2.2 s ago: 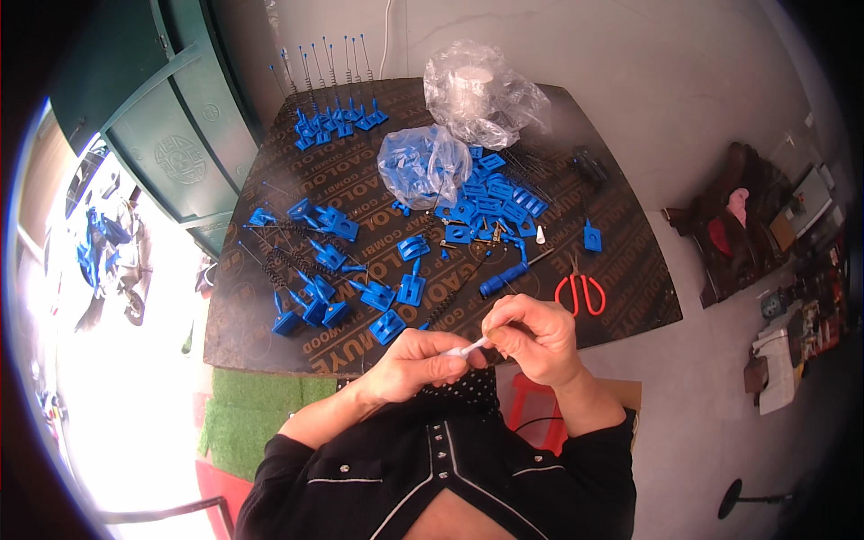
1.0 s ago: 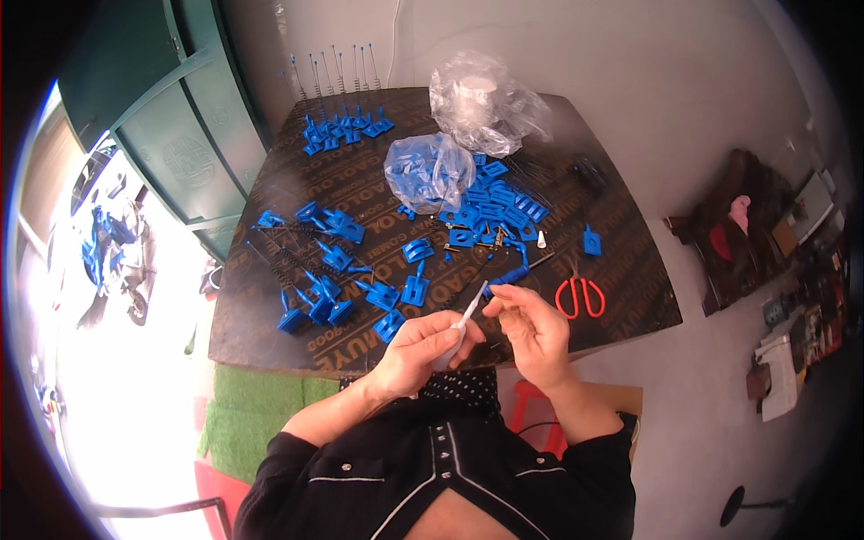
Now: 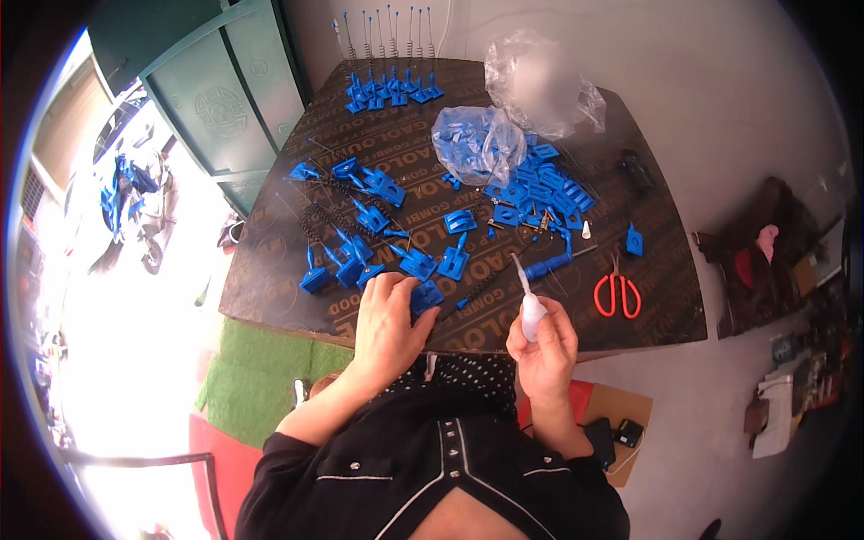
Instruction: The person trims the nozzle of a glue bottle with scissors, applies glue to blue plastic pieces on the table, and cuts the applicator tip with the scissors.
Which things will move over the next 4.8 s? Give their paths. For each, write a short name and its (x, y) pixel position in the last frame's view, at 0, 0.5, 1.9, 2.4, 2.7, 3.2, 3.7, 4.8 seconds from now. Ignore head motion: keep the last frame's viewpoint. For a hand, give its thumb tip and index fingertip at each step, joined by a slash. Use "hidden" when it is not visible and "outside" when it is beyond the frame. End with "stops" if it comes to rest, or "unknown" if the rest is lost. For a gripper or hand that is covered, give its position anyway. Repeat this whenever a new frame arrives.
white glue bottle: (533, 317) (529, 309) (529, 321) (526, 321) (527, 322) (524, 327) (524, 327) (515, 331)
thin translucent applicator tip: (518, 267) (477, 283) (458, 297) (457, 296) (457, 296) (456, 300) stops
right hand: (548, 319)/(534, 299) (528, 313)/(527, 295) (517, 327)/(529, 306) (516, 328)/(526, 307) (516, 329)/(528, 308) (514, 334)/(525, 312) (513, 334)/(525, 313) (505, 337)/(516, 314)

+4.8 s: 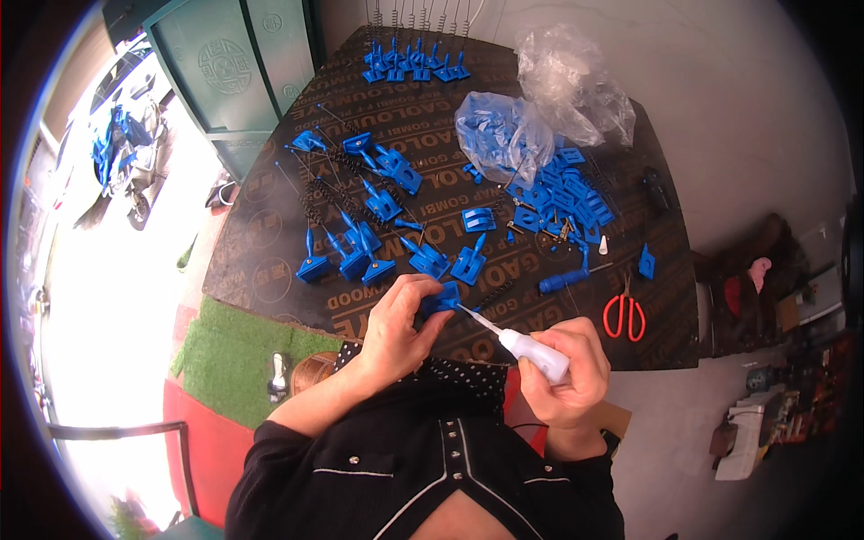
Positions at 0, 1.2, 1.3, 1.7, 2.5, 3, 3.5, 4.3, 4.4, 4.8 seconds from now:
white glue bottle: (536, 354) (546, 325) (550, 325) (555, 329) (540, 343) (541, 342) (544, 336) (537, 331) stops
right hand: (523, 357)/(540, 338) (513, 329)/(532, 305) (517, 327)/(535, 305) (527, 332)/(540, 305) (502, 342)/(528, 316) (505, 340)/(529, 315) (505, 334)/(529, 312) (503, 328)/(526, 306) stops

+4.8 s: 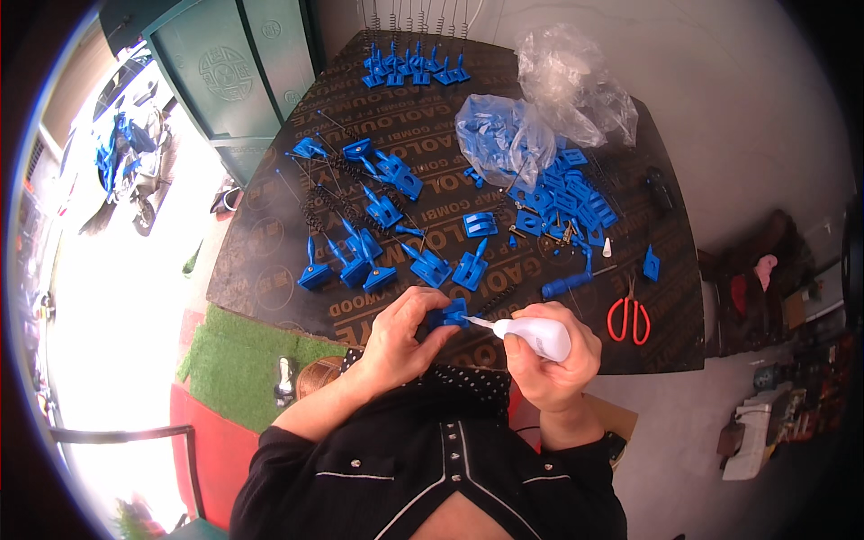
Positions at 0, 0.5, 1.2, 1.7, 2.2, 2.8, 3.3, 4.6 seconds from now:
white glue bottle: (536, 336) (547, 335) (546, 342) (545, 348) (542, 348) (543, 349) (543, 356) (533, 360)
right hand: (503, 335)/(526, 313) (513, 334)/(535, 312) (509, 342)/(535, 315) (506, 344)/(531, 319) (503, 342)/(529, 320) (504, 344)/(530, 322) (502, 351)/(531, 328) (493, 355)/(523, 329)

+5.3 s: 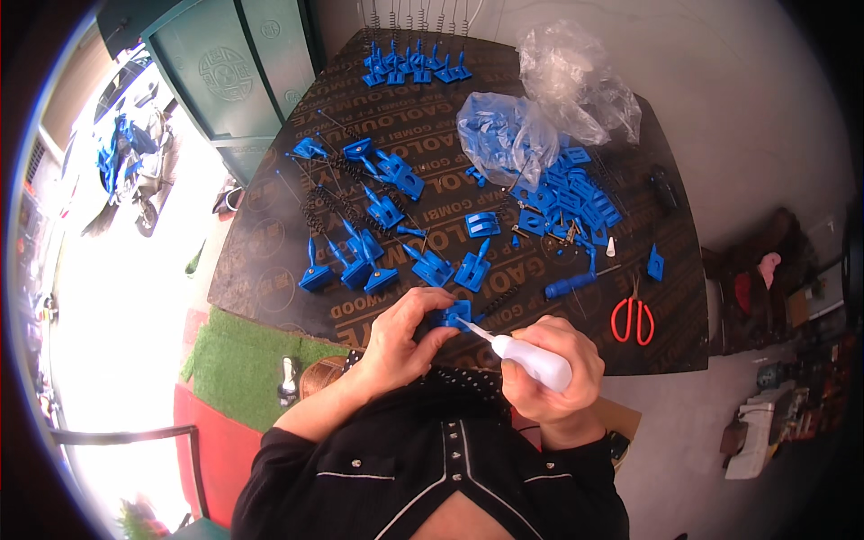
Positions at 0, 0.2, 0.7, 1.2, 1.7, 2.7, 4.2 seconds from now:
white glue bottle: (536, 360) (538, 363) (543, 364) (537, 371) (531, 370) (536, 364) (549, 344)
right hand: (497, 355)/(527, 332) (499, 357)/(529, 334) (503, 359)/(534, 334) (495, 366)/(527, 341) (492, 364)/(521, 341) (497, 354)/(526, 335) (513, 340)/(539, 319)

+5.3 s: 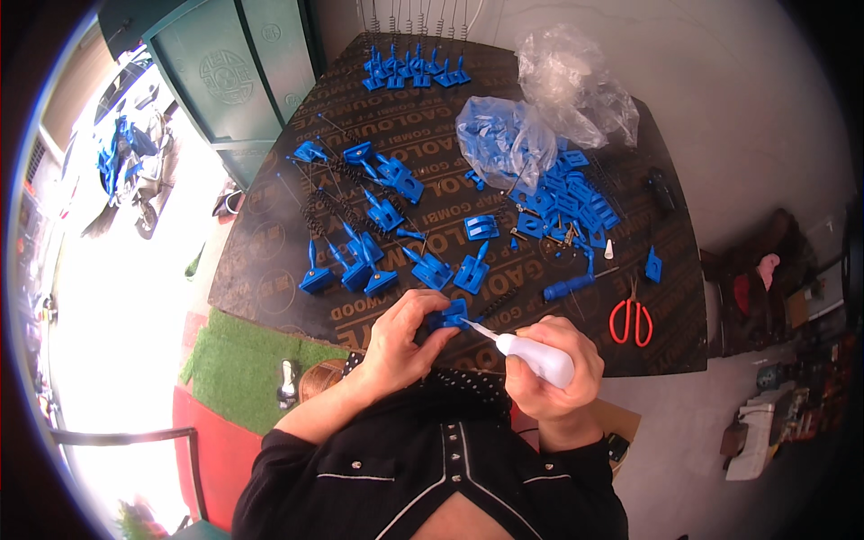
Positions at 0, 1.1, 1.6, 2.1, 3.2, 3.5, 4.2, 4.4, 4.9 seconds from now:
white glue bottle: (540, 358) (559, 347) (570, 324) (564, 316) (518, 344) (507, 350) (493, 358) (490, 358) (484, 366)
blue plastic base piece: (451, 315) (454, 319) (449, 329) (441, 311) (429, 316) stops
thin translucent applicator tip: (475, 325) (478, 325) (485, 331) (490, 311) (495, 322) (491, 318) (496, 341) (495, 337) (486, 305)
left hand: (452, 332)/(446, 304) (450, 336)/(445, 307) (450, 345)/(445, 314) (442, 328)/(431, 300) (501, 355)/(509, 316) (503, 360)/(510, 330) (491, 375)/(496, 350) (488, 375)/(493, 350) (487, 364)/(492, 347)
right hand: (502, 347)/(531, 329) (519, 351)/(543, 325) (571, 329)/(552, 312) (576, 323)/(552, 305) (544, 327)/(507, 342) (530, 331)/(494, 354) (506, 335)/(468, 344) (504, 335)/(468, 350) (505, 342)/(456, 392)

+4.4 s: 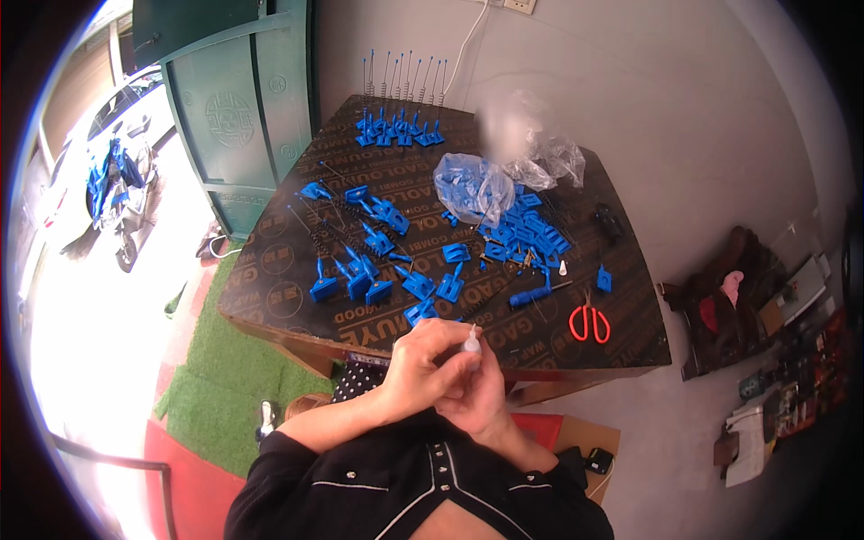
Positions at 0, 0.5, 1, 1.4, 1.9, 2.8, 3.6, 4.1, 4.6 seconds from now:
white glue bottle: (471, 347) (467, 352) (462, 346) (465, 350) (464, 351) (479, 345) (479, 336) (463, 328) (486, 345)
thin translucent applicator tip: (474, 329) (465, 301) (464, 291) (473, 288) (480, 285) (495, 289) (491, 278) (479, 279) (520, 320)
left hand: (471, 358)/(473, 334) (470, 345)/(473, 334) (465, 338)/(466, 329) (471, 339)/(475, 333) (470, 335)/(481, 333) (465, 322)/(483, 314) (477, 343)/(478, 314) (471, 331)/(474, 331) (487, 358)/(486, 336)
right hand: (481, 334)/(452, 344) (482, 337)/(445, 378) (465, 373)/(460, 379) (488, 370)/(482, 395) (478, 367)/(466, 369) (488, 356)/(464, 354) (491, 349)/(462, 347) (476, 356)/(456, 365) (512, 332)/(518, 322)

